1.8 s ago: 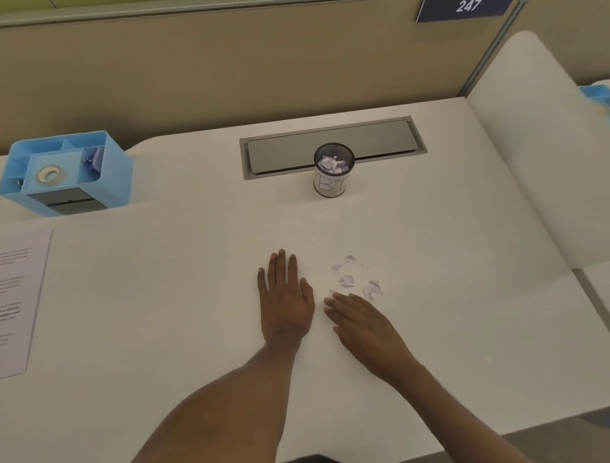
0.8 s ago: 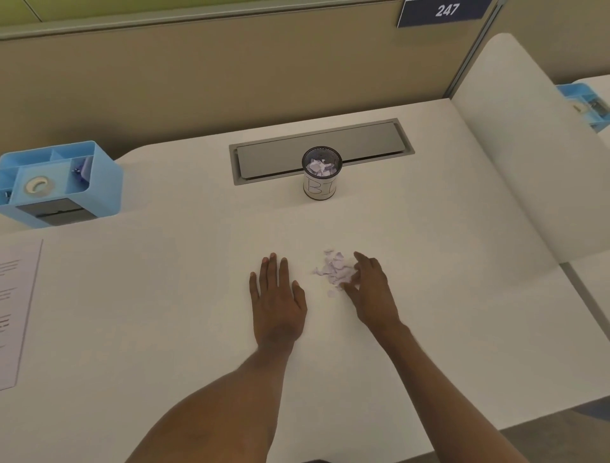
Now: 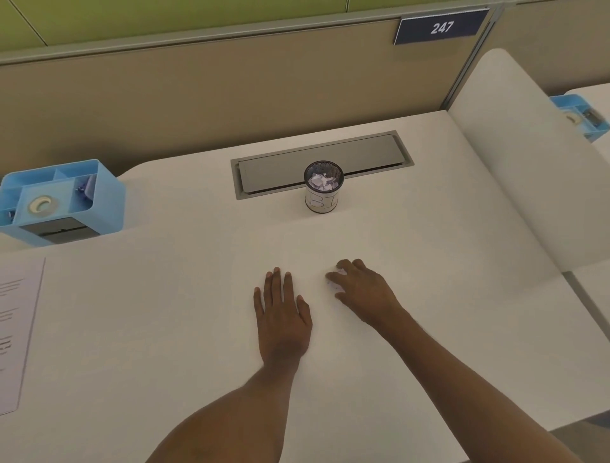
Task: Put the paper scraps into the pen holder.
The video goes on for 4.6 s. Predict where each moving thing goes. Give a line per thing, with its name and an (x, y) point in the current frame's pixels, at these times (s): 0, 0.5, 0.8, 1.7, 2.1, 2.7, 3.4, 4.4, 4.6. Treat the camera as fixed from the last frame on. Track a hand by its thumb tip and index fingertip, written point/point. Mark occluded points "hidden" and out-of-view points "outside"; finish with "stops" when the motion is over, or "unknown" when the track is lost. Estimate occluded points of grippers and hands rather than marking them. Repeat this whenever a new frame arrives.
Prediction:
bunch of white paper scraps: (340, 272) (335, 281) (342, 238) (317, 180) hidden hidden hidden hidden hidden
bunch of white paper scraps: (347, 294) (347, 296) (347, 296) (347, 296) (347, 296) (340, 287) (330, 285) hidden hidden
right hand: (341, 294)/(334, 281) (341, 289)/(340, 283) (339, 238)/(338, 236) (337, 195)/(319, 183) (334, 243)/(343, 227) (343, 298)/(353, 280) (326, 310)/(322, 271) (355, 300)/(339, 288) (354, 300)/(345, 288)

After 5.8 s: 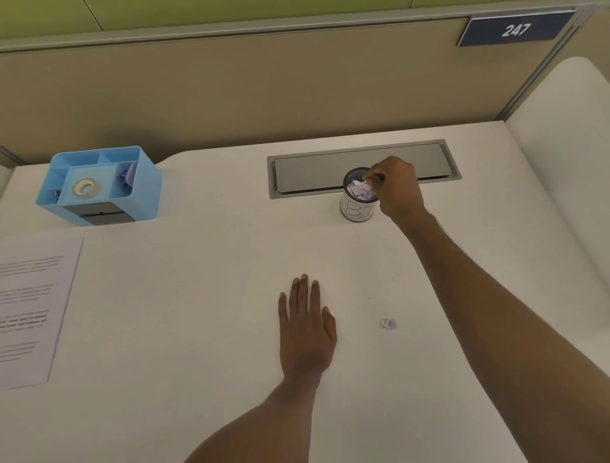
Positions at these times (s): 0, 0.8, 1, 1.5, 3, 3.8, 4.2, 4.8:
small crumpled paper scrap: (388, 324) (388, 324) (388, 324) (387, 315) hidden (369, 183) hidden hidden
right hand: (376, 180)/(369, 182) (383, 200)/(373, 188) (375, 275)/(379, 264) (388, 323)/(390, 313) (384, 315)/(375, 320) (387, 184)/(373, 185) (390, 185)/(381, 182) (362, 353)/(401, 329)

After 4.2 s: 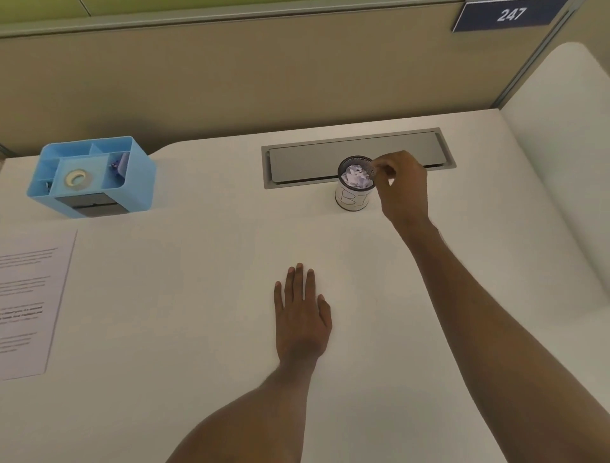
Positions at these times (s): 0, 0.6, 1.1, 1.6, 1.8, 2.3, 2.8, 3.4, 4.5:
right hand: (385, 173)/(375, 169) (357, 339)/(395, 315) (372, 301)/(377, 285) (363, 286)/(362, 287) (366, 287)/(362, 293) (383, 263)/(372, 261) (375, 160)/(366, 163) (385, 218)/(383, 221) (378, 278)/(370, 278)

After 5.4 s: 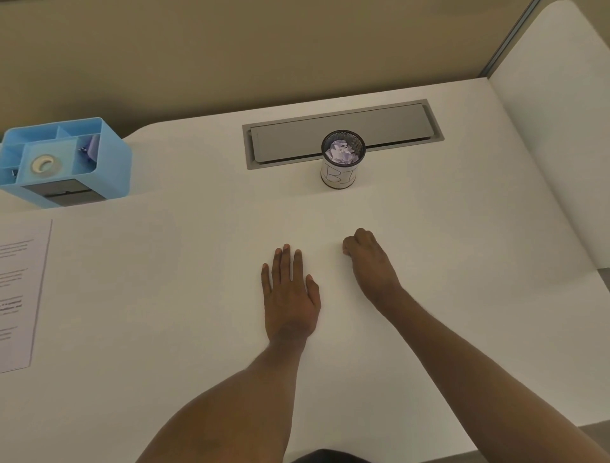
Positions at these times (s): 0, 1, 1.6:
right hand: (361, 260)/(352, 256) (358, 144)/(348, 146) (360, 135)/(350, 138)

